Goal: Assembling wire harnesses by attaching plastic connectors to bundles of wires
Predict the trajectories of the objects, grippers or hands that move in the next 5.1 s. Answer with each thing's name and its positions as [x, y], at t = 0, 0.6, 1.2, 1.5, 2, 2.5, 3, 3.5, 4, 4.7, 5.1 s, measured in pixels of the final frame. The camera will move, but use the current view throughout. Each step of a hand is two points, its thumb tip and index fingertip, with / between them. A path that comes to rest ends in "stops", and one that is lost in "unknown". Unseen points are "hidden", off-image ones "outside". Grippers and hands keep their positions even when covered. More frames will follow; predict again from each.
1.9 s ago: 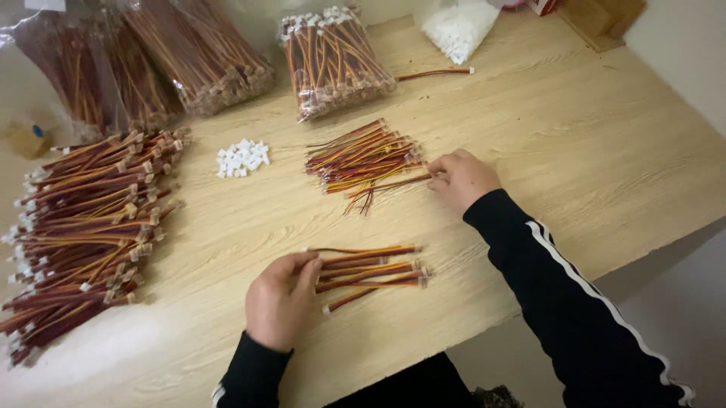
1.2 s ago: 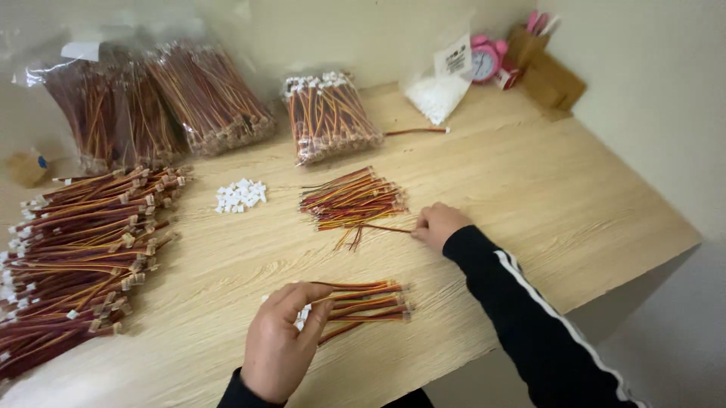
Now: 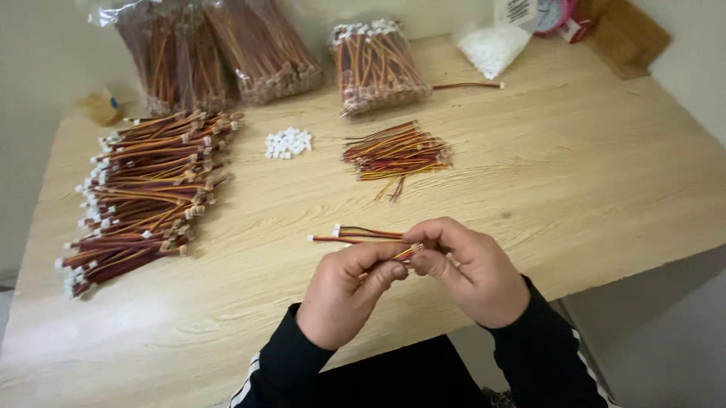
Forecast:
red, orange and brown wire strip: [403, 254] [407, 245] [418, 239] [436, 246] [427, 246] [427, 228] [429, 211] [431, 214] [416, 254] [424, 254] [417, 251]
small white plastic connector: hidden hidden hidden hidden hidden hidden hidden hidden [360, 245] [375, 256] [362, 257]
left hand: [404, 267]/[414, 252] [394, 257]/[394, 271] [368, 259]/[367, 273] [381, 262]/[378, 275] [378, 256]/[379, 258] [362, 220]/[364, 217] [307, 146]/[314, 142] [328, 166]/[330, 168] [357, 248]/[357, 238] [371, 269]/[380, 255] [360, 260]/[365, 243]
right hand: [417, 255]/[408, 240] [421, 240]/[426, 255] [472, 222]/[473, 203] [390, 258]/[395, 257] [389, 251]/[388, 256] [389, 227]/[387, 232] [409, 207]/[409, 214] [408, 212]/[410, 221] [391, 253]/[394, 260] stops

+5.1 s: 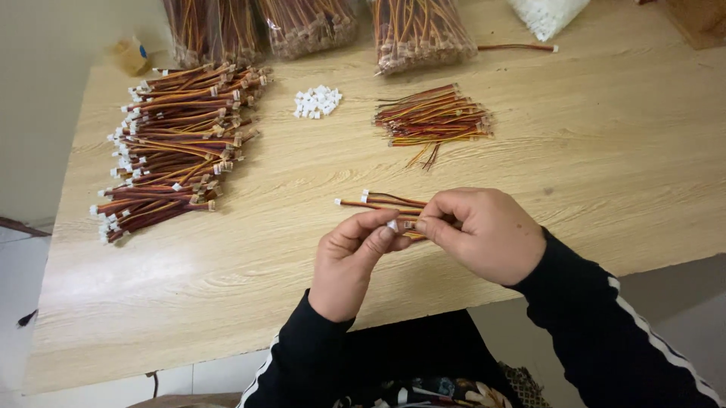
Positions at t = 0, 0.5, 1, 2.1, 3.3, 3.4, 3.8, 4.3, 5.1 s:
red, orange and brown wire strip: [453, 223] [451, 230] [480, 233] [489, 231] [487, 234] [486, 235] [486, 233] [490, 238] [481, 232]
small white plastic connector: [392, 226] [395, 233] [399, 237] [401, 237] [406, 235] stops
left hand: [390, 229]/[396, 211] [392, 234]/[397, 214] [395, 240]/[400, 223] [397, 241]/[402, 223] [407, 238]/[409, 222] stops

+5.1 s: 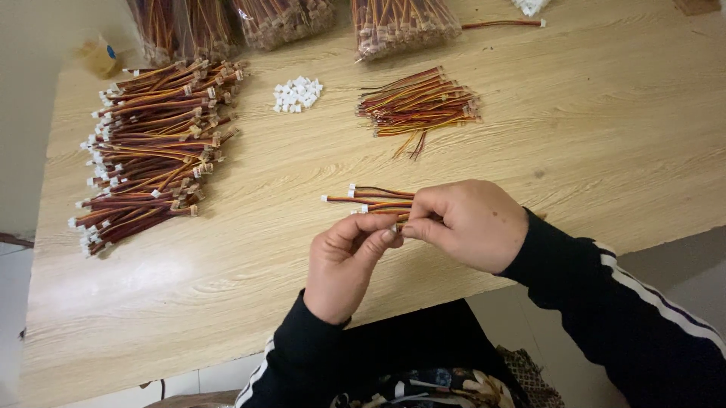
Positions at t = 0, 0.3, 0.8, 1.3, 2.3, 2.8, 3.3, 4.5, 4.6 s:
red, orange and brown wire strip: [471, 222] [458, 222] [467, 219] [454, 199] [456, 186] [420, 190] stops
red, orange and brown wire strip: hidden hidden hidden hidden hidden hidden hidden [363, 57] [354, 75]
small white plastic connector: [395, 228] [394, 225] [392, 219] [387, 204] [392, 193] hidden hidden hidden hidden
small pile of loose wire strips: [419, 102] [419, 102] [419, 102] [419, 102] [419, 102] [419, 102] [419, 102] [412, 99] [405, 87]
left hand: [393, 231]/[395, 216] [393, 228]/[395, 213] [391, 218]/[394, 205] [387, 203]/[392, 192] [390, 195]/[392, 188] [372, 191]/[373, 186] [367, 191]/[372, 187] [363, 70]/[355, 47] [349, 77]/[354, 69]
right hand: [409, 224]/[418, 229] [412, 227]/[415, 235] [404, 218]/[412, 224] [401, 203]/[406, 208] [402, 188]/[412, 197] [452, 124]/[453, 125] [449, 118]/[460, 116] [422, 155]/[420, 119] [414, 142]/[409, 108]

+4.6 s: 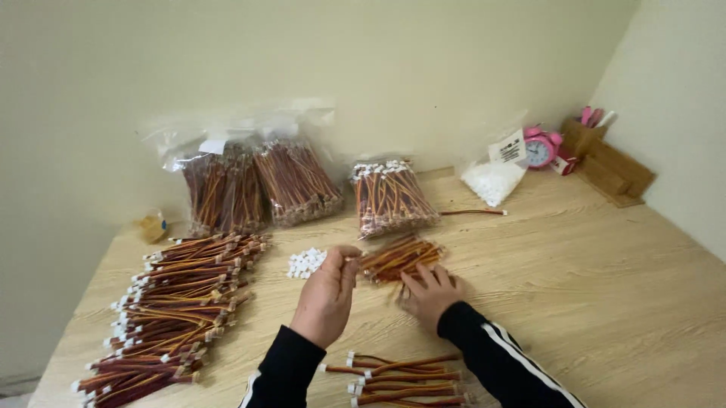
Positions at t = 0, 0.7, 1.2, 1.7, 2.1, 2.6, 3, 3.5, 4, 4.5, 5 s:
red, orange and brown wire strip: [358, 261] [396, 348] [423, 350] [417, 346] [417, 347] [431, 362] [434, 354] [449, 345] [437, 353] [426, 324] [435, 313]
heap of white connectors: [305, 263] [305, 263] [305, 263] [305, 263] [305, 263] [305, 263] [305, 263] [305, 263] [305, 263] [305, 263] [308, 278]
left hand: [355, 263]/[359, 255] [391, 350]/[398, 353] [361, 371]/[368, 376] [362, 368]/[364, 383] [368, 366]/[364, 343] [421, 367]/[429, 366] [372, 373]/[375, 383] [392, 365]/[397, 366] [383, 361]/[388, 365] [373, 314]/[374, 313] [333, 261]/[332, 253]
right hand: [409, 307]/[404, 275] [398, 335]/[402, 343] [479, 320]/[478, 333] [463, 321]/[460, 299] [461, 336]/[466, 344] [446, 362]/[452, 375] [492, 339]/[501, 360] [402, 356]/[412, 358] [398, 358]/[396, 359] [400, 324]/[401, 331] [411, 313]/[414, 324]

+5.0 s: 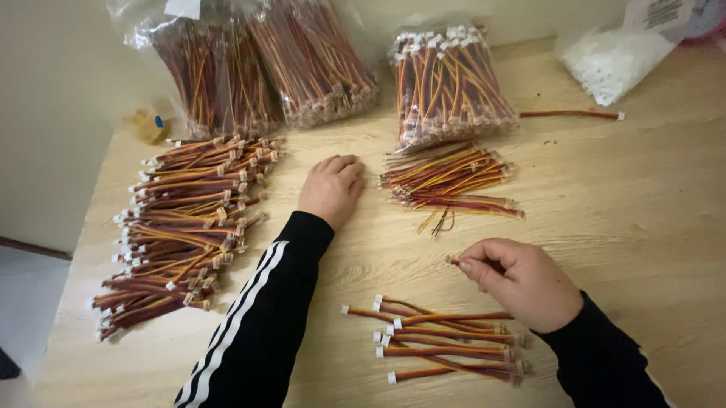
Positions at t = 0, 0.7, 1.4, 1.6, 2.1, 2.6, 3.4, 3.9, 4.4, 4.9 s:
red, orange and brown wire strip: [497, 269] [520, 294] [525, 318] [509, 348] outside outside outside outside outside outside
small white plastic connector: hidden hidden hidden hidden [421, 359] [423, 373] [420, 367] [420, 362] [417, 374] [415, 370]
heap of white connectors: [334, 202] [338, 222] [336, 240] stops
left hand: [364, 180]/[363, 169] [308, 178]/[303, 168] [330, 197]/[331, 192] [362, 286]/[367, 272] [411, 358]/[427, 350] [409, 366]/[425, 370] [407, 362]/[423, 368] [408, 358]/[423, 359] [405, 361]/[421, 361] [416, 377]/[421, 381]
right hand: [463, 265]/[465, 278] [487, 292]/[484, 301] [479, 308]/[477, 316] [469, 336]/[464, 342] [468, 398]/[467, 405] [454, 402]/outside [439, 392]/[458, 405] [441, 389]/[456, 401] [454, 400]/[460, 407] [446, 405]/outside

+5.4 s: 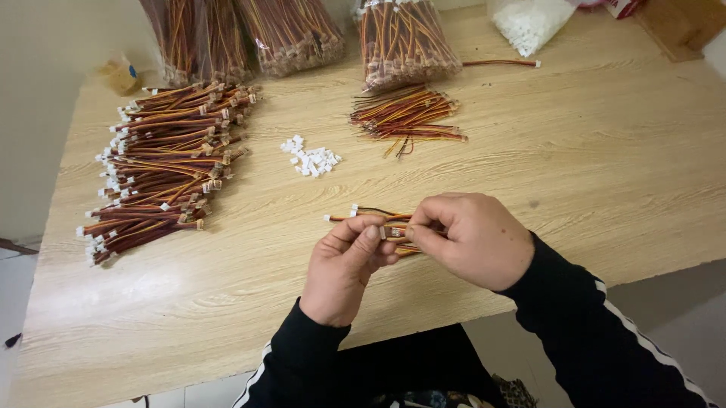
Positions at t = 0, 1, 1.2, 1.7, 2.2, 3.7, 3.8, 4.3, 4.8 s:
red, orange and brown wire strip: [451, 233] [456, 237] [460, 238] [470, 242] [478, 243] [465, 237] stops
left hand: [375, 229]/[384, 222] [381, 235]/[389, 224] [381, 235]/[389, 223] [380, 238]/[388, 225] [382, 236]/[389, 223] [388, 236]/[393, 224] stops

